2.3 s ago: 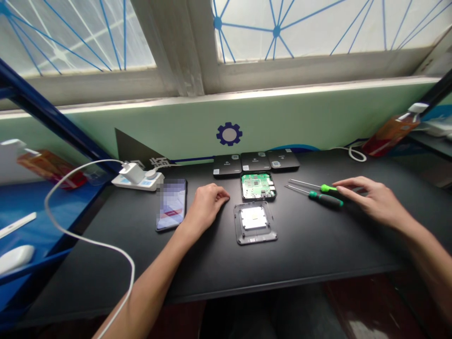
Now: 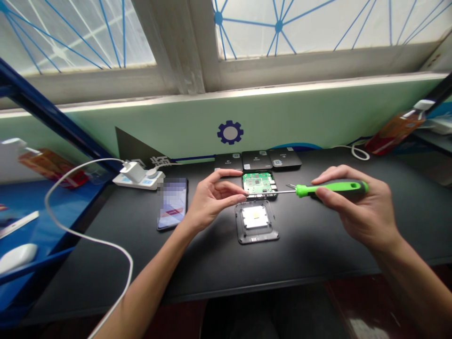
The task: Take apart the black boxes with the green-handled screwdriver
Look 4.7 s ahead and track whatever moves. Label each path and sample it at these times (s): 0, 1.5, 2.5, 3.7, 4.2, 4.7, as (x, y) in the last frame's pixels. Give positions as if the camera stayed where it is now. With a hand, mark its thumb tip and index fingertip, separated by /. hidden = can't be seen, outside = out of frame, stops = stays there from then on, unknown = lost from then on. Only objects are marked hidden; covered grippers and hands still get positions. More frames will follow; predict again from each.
bright green and black screwdriver: (314, 190) (272, 168) (274, 170) (275, 169) stops
left hand: (248, 200)/(241, 176) (263, 208)/(262, 192) (261, 208)/(261, 199) (262, 209)/(261, 200) (267, 224)/(263, 209) (267, 223)/(263, 210)
right hand: (313, 190)/(316, 186) (271, 146)/(263, 169) (271, 153)/(264, 173) (274, 149)/(265, 170) (274, 152)/(266, 173) (278, 149)/(269, 169)

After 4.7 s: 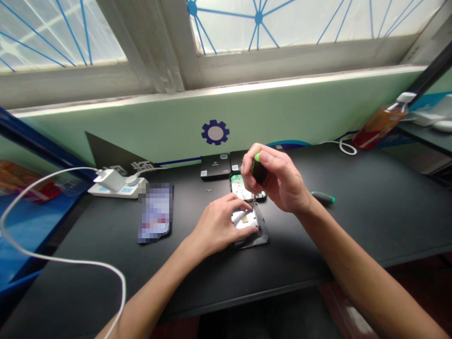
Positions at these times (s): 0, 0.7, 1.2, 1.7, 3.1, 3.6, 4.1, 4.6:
bright green and black screwdriver: (258, 174) (256, 176) (261, 171) (264, 175) (251, 168) (252, 175) stops
right hand: (256, 152)/(249, 174) (257, 153)/(246, 172) (269, 149)/(257, 168) (253, 166)/(263, 159) (263, 150)/(246, 170) (264, 148)/(250, 170) (265, 150)/(251, 169) (263, 154)/(251, 169)

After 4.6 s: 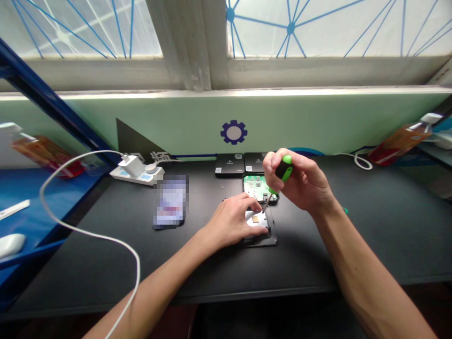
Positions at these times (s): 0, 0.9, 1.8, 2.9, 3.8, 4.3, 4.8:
right hand: (292, 155)/(276, 169) (293, 158)/(286, 168) (295, 161)/(279, 172) (292, 159)/(279, 168) (294, 158)/(284, 162) (297, 161)/(282, 165) (288, 167)/(283, 165)

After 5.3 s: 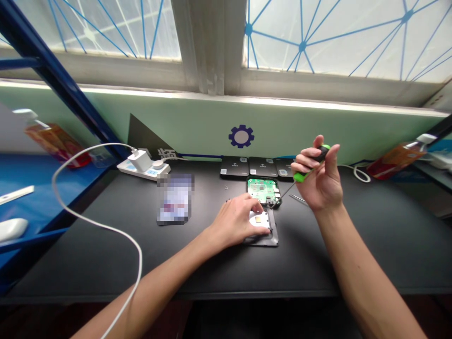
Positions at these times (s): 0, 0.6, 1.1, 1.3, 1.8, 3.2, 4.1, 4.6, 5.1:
left hand: (269, 234)/(261, 216) (219, 183)/(222, 184) (233, 196)/(228, 194) (231, 202)/(231, 199) (231, 200)/(234, 203) (265, 203)/(262, 195) stops
right hand: (340, 144)/(325, 139) (330, 141)/(319, 140) (326, 140)/(318, 140) (325, 141)/(317, 141) (324, 142)/(316, 142) (334, 147)/(329, 161) (333, 148)/(329, 165) stops

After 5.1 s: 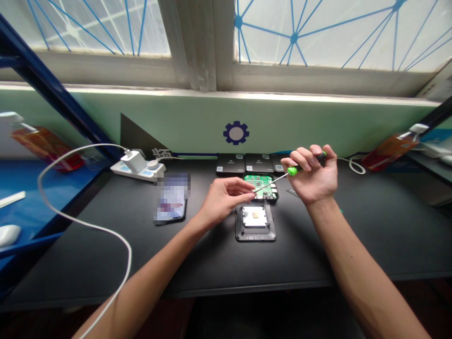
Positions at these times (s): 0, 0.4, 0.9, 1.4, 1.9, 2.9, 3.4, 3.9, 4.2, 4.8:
bright green and black screwdriver: (293, 170) (292, 172) (296, 182) (295, 186) (294, 188) stops
left hand: (261, 199)/(256, 191) (260, 198)/(255, 191) (267, 219)/(268, 203) (269, 225)/(273, 209) (269, 225)/(274, 212) (256, 230)/(255, 212) stops
right hand: (326, 142)/(322, 158) (324, 142)/(320, 160) (331, 139)/(317, 163) (324, 162)/(303, 183) (321, 170)/(297, 185) (320, 168)/(294, 182) (311, 177)/(293, 174) (311, 174)/(293, 175) (313, 169)/(296, 180) (320, 175)/(298, 175)

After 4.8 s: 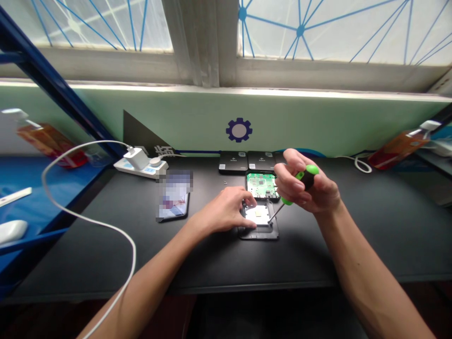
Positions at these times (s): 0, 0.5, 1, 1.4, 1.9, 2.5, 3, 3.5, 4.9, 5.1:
bright green and black screwdriver: (297, 186) (291, 190) (290, 189) (289, 191) (290, 192) (290, 193) (290, 194) (290, 195) (292, 173) (292, 171)
left hand: (257, 229)/(255, 210) (258, 229)/(255, 210) (257, 228)/(255, 210) (257, 228)/(255, 210) (257, 228)/(255, 210) (256, 228)/(255, 210) (256, 228)/(255, 210) (257, 229)/(256, 210) (232, 199)/(230, 199) (240, 190)/(235, 191)
right hand: (327, 173)/(303, 173) (326, 158)/(310, 180) (323, 154)/(308, 178) (321, 158)/(307, 180) (320, 163)/(304, 180) (319, 176)/(307, 174) (321, 171)/(306, 174) (326, 173)/(302, 185) (331, 136)/(319, 140) (330, 136)/(317, 143)

